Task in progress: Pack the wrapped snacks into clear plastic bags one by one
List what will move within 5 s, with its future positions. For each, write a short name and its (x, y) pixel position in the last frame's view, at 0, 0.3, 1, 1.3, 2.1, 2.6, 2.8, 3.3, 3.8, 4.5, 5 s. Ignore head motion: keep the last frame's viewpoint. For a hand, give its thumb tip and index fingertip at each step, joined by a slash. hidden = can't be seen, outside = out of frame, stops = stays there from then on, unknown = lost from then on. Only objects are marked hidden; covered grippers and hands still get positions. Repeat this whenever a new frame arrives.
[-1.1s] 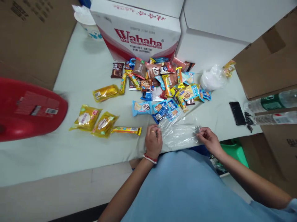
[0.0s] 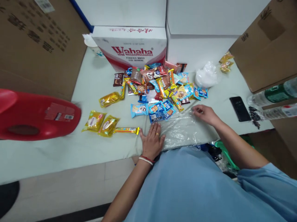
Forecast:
yellow and black snack packet: (181, 93) (181, 90) (172, 126) (172, 125) (173, 127) stops
dark brown nut snack packet: (141, 89) (141, 89) (141, 89) (141, 89) (141, 89) (141, 89) (141, 89) (141, 89) (141, 89) (180, 122) (181, 120)
small crumpled plastic wad: (152, 97) (152, 97) (152, 97) (152, 97) (152, 97) (152, 97) (152, 97) (152, 97) (154, 108) (158, 125) (157, 124)
right hand: (193, 112)/(192, 110) (180, 100)/(174, 92) (173, 126)/(173, 127) (175, 129)/(170, 120) (177, 96)/(175, 90) (170, 97)/(168, 97) (148, 112)/(144, 107) (149, 111)/(144, 106) (136, 90)/(139, 86) (179, 112)/(180, 113) (181, 125)/(176, 115)

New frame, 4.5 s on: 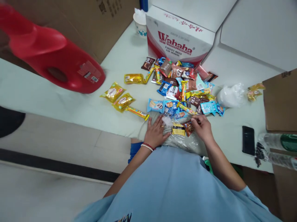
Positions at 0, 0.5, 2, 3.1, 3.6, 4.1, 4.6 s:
clear plastic bag: (183, 137) (183, 137) (183, 137) (180, 127) (174, 127) (175, 127) (184, 132)
dark brown nut snack packet: (188, 128) (190, 127) (177, 131) (180, 126) (179, 129) (176, 129) (180, 130)
small crumpled plastic wad: (167, 121) (167, 120) (163, 96) stops
left hand: (170, 133)/(166, 125) (170, 132)/(166, 124) (145, 110)/(143, 94) (159, 119)/(154, 125) (158, 120)/(153, 127) (164, 132)/(167, 128) (174, 130)/(178, 128)
right hand: (192, 118)/(191, 120) (187, 131)/(186, 120) (176, 136)/(175, 122) (196, 127)/(194, 129) (179, 125)/(176, 123) (178, 124)/(174, 125) (182, 115)/(185, 110)

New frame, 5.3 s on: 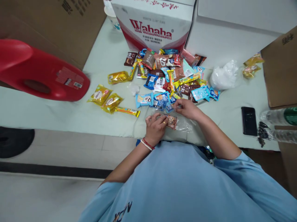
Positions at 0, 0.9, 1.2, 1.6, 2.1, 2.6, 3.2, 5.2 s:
clear plastic bag: (173, 122) (166, 118) (161, 120) (162, 120) (173, 119) (168, 117) (176, 115) hidden
dark brown nut snack packet: (172, 122) (169, 119) (163, 121) (163, 120) (169, 119) (169, 118) hidden hidden
left hand: (166, 122)/(170, 120) (161, 113)/(155, 107) (156, 116)/(155, 113) (154, 121)/(150, 119) (169, 125)/(174, 122) (170, 131)/(174, 123) (177, 125)/(179, 122) (150, 128)/(156, 121)
right hand: (176, 110)/(175, 110) (168, 129)/(165, 132) (169, 127)/(163, 120) (169, 126)/(161, 125) (180, 118)/(175, 115) (173, 118)/(170, 118) (180, 116)/(178, 118) unknown

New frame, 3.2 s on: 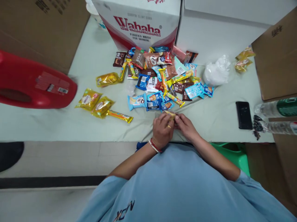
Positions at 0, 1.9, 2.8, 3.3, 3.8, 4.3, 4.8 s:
clear plastic bag: (170, 115) hidden (242, 57) stops
yellow and black snack packet: (170, 115) hidden (242, 57) stops
clear plastic bag: hidden hidden (176, 120) (169, 117) (165, 118) stops
left hand: (172, 125)/(175, 121) (145, 130)/(151, 122) (170, 120)/(169, 120) (154, 110)/(155, 118) (150, 111)/(153, 118) (147, 110)/(147, 115) (147, 110)/(147, 114)

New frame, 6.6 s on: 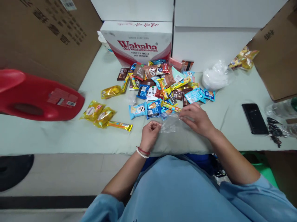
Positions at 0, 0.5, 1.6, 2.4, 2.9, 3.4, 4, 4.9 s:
clear plastic bag: (173, 125) (174, 132) (178, 131) (181, 132) (173, 134) (170, 137) stops
reddish-brown snack packet: (168, 79) (168, 79) (168, 79) (168, 79) (168, 79) (170, 80) (171, 73) (166, 128)
left hand: (163, 125)/(159, 126) (152, 123)/(147, 121) (165, 130)/(161, 130) (159, 133)/(164, 127) (157, 132)/(157, 123) (157, 137)/(157, 125) (158, 138)/(156, 123) (159, 142)/(155, 125)
right hand: (181, 118)/(178, 119) (189, 145)/(181, 146) (186, 125)/(185, 118) (196, 120)/(193, 112) (196, 150)/(187, 149) (173, 85)/(168, 80) (169, 73)/(171, 77) (169, 132)/(161, 125)

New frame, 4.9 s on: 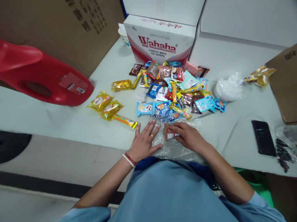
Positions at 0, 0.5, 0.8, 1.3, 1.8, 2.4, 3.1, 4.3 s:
clear plastic bag: (177, 144) (173, 140) (173, 136) (173, 134) (172, 130) (181, 132) (170, 130) (188, 129)
reddish-brown snack packet: (171, 132) (173, 133) (174, 132) (176, 133) (174, 129) (177, 131) (172, 131) (177, 131)
left hand: (161, 144)/(161, 126) (149, 153)/(156, 147) (152, 136)/(151, 140) (162, 146)/(162, 139) (156, 135)/(154, 131) (169, 138)/(178, 134) (163, 124)/(158, 107) (176, 136)/(180, 131)
right hand: (174, 136)/(167, 127) (193, 159)/(187, 156) (197, 136)/(195, 138) (192, 126)/(193, 128) (191, 126)/(193, 129) (178, 116)/(175, 108) (177, 127)/(177, 130) (182, 137)/(174, 137)

